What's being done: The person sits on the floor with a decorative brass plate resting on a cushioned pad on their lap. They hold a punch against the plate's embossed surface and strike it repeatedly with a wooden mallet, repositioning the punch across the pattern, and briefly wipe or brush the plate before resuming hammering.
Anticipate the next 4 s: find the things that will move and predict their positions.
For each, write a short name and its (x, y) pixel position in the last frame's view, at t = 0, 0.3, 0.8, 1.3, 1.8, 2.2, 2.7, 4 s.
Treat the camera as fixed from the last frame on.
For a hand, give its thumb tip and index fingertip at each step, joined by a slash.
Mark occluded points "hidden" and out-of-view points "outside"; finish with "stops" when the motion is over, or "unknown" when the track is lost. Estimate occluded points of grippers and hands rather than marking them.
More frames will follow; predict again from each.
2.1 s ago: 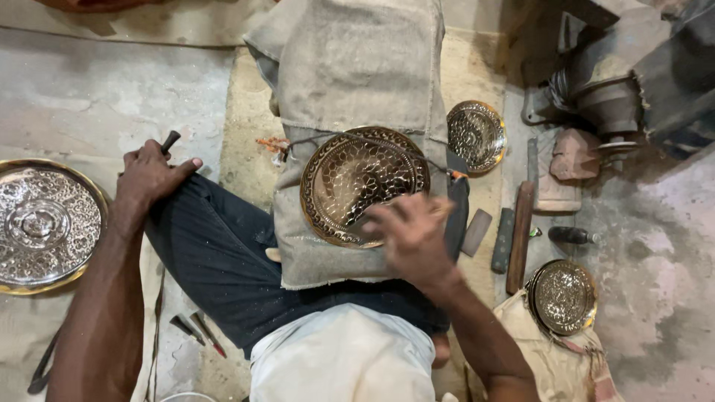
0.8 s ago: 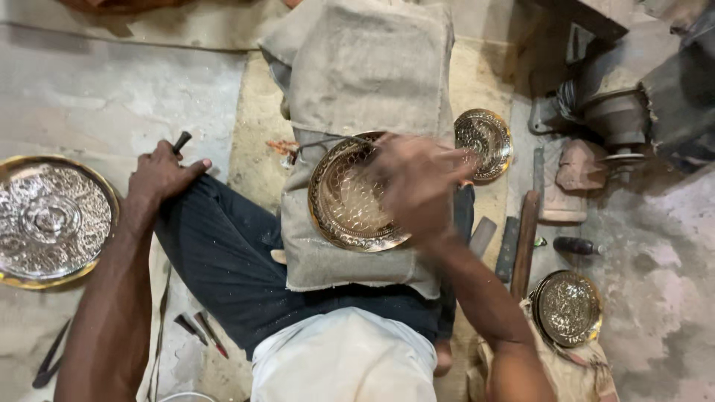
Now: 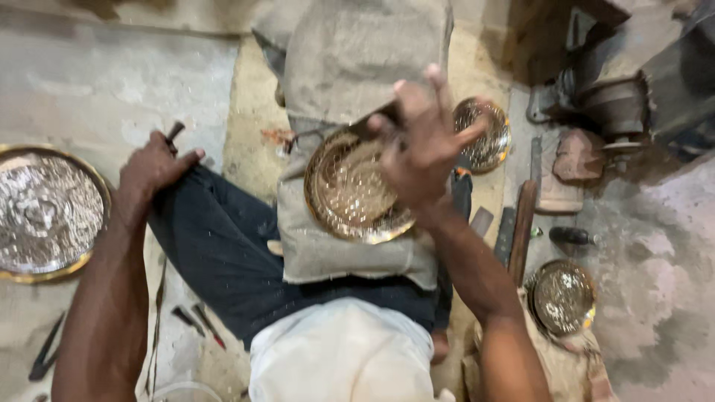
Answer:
small flat metal scraper: (378, 118) (377, 118) (383, 138) (388, 156) (393, 172) (391, 189) (388, 209) (395, 101)
steel punch with red tip: (173, 134) (174, 134) (175, 137) (178, 142) (102, 283) (153, 340) (182, 332) (205, 318)
left hand: (219, 145)/(173, 136) (219, 145)/(173, 137) (221, 146)/(175, 141) (228, 142)/(185, 132) (119, 251)/(99, 245) (184, 322)/(170, 315) (225, 321)/(203, 326) (248, 301)/(215, 313)
right hand: (348, 160)/(341, 149) (364, 134)/(351, 137) (395, 157)/(392, 145) (404, 195)/(388, 187) (405, 177)/(395, 177) (400, 196)/(387, 202) (402, 212)/(394, 203) (510, 142)/(522, 124)

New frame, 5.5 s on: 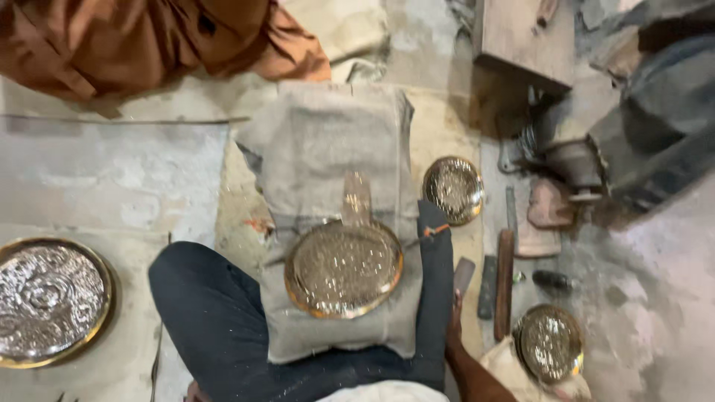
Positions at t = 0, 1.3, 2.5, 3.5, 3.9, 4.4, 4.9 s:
engraved brass plate: (344, 268) (344, 268) (344, 268) (344, 268) (344, 268) (344, 268) (342, 284)
steel punch with red tip: hidden hidden hidden outside (166, 383) (310, 281) (301, 285)
wooden mallet stick: hidden hidden hidden hidden outside (482, 297) (474, 300)
left hand: (230, 348)/(205, 338) (230, 401)/(207, 392) outside outside/(198, 381) (174, 369)/(178, 350) (327, 290)/(322, 277) (317, 295)/(316, 286)
right hand: (433, 298)/(436, 282) (424, 336)/(423, 326) (304, 385)/(298, 373) (344, 391)/(335, 378) outside (452, 331)/(471, 294) (454, 317)/(468, 282)

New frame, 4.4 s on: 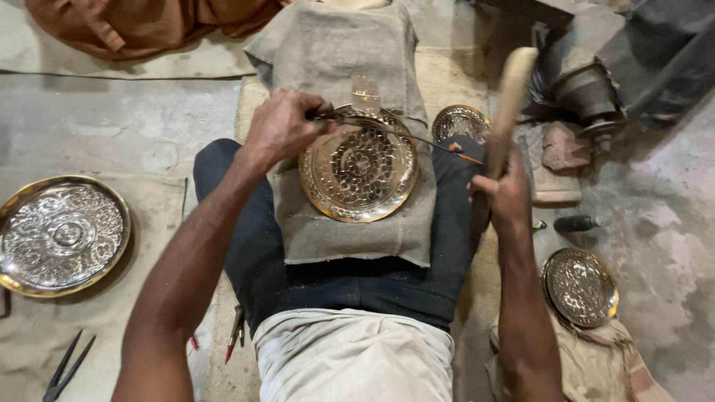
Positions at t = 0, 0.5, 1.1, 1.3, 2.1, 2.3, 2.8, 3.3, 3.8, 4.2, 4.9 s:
small flat metal scraper: (365, 94) (365, 94) (367, 83) (354, 55) stops
steel punch with red tip: (320, 115) (310, 115) (356, 55) (368, 17) (331, 316) (335, 325) (334, 332) (321, 220) (363, 148) (373, 157) (315, 147)
wooden mallet stick: (502, 134) (494, 153) (491, 142) (484, 140) (463, 144) (472, 144) (471, 145) (455, 144) (457, 128) (424, 130) (442, 123)
left hand: (337, 122)/(332, 114) (327, 126)/(325, 121) (368, 73)/(355, 62) (362, 26)/(365, 25) (319, 320)/(324, 311) (325, 330)/(325, 325) (322, 336)/(320, 335) (326, 225)/(330, 210) (368, 169)/(370, 139) (376, 170)/(376, 147) (332, 161)/(315, 138)
right hand: (472, 181)/(489, 138) (474, 175)/(486, 138) (469, 178)/(479, 145) (463, 177)/(472, 146) (449, 177)/(456, 152) (456, 180)/(463, 154) (455, 181)/(462, 157) (443, 185)/(453, 165) (447, 197)/(467, 164) (451, 190)/(463, 152) (453, 185)/(461, 170)

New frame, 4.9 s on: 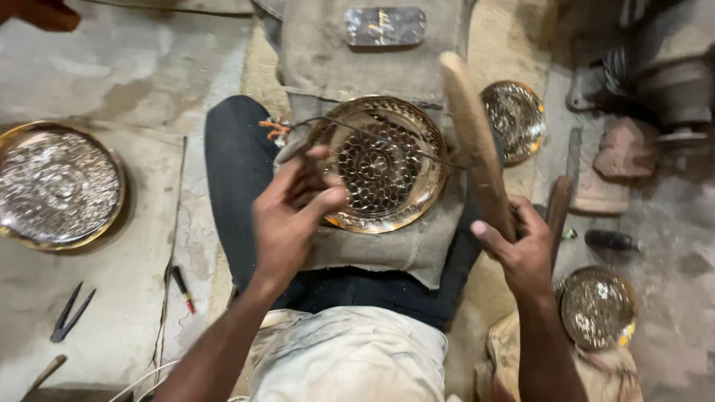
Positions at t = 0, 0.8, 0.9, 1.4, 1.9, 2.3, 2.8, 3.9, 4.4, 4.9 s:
steel punch with red tip: (311, 173) hidden hidden hidden (189, 328) (205, 319) (186, 240) (297, 127) (158, 155) (232, 114)
wooden mallet stick: (478, 151) hidden hidden hidden hidden hidden (459, 292) (459, 292) (458, 276) (512, 238)
dark cord with orange ties: (369, 133) (369, 133) (369, 133) (369, 133) (369, 133) (375, 137) (382, 141) stops
left hand: (330, 196)/(313, 158) (258, 254)/(247, 250) (272, 215)/(260, 210) (222, 309)/(210, 313) (188, 319)/(177, 325) (200, 316)/(190, 324) (191, 235)/(168, 230) (309, 154)/(291, 148) (187, 140)/(137, 137) (258, 140)/(255, 131)
right hand: (476, 225)/(491, 204) (476, 289)/(477, 280) (477, 286)/(475, 272) (474, 293)/(482, 282) (468, 268)/(452, 267) (448, 288)/(465, 270) (471, 202)/(484, 177) (473, 164)/(475, 144) (473, 249)/(479, 228) (502, 258)/(510, 251)

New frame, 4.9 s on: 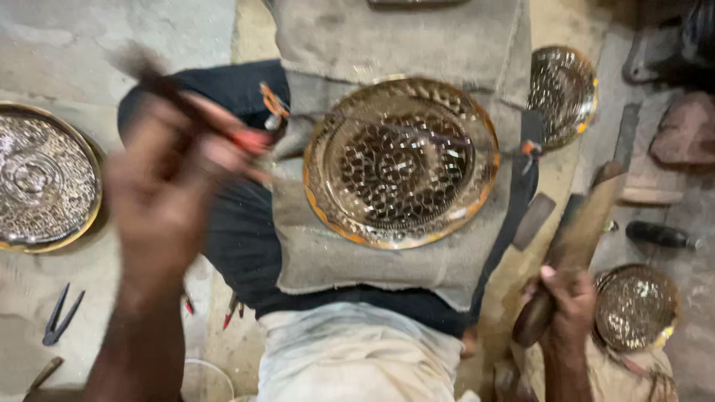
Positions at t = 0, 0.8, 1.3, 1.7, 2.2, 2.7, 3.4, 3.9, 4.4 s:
steel punch with red tip: (190, 106) (394, 190) (391, 189) (394, 187) (385, 194) (400, 189) (411, 189) (404, 201) (413, 188)
wooden mallet stick: (571, 255) (453, 152) (457, 159) (484, 161) (439, 175) (597, 173) (483, 153) (468, 191) (495, 163)
left hand: (233, 146)/(229, 129) (379, 209)/(391, 171) (364, 206)/(390, 175) (371, 206)/(393, 166) (368, 206)/(395, 178) (367, 207)/(400, 176) (394, 206)/(411, 171) (386, 204)/(409, 170) (386, 207)/(411, 171)
right hand: (547, 270)/(557, 260) (527, 262)/(543, 194) (525, 238)/(530, 174) (519, 241)/(532, 177) (536, 254)/(542, 210) (544, 244)/(550, 195) (548, 243)/(579, 182) (529, 231)/(544, 161) (538, 250)/(567, 186)

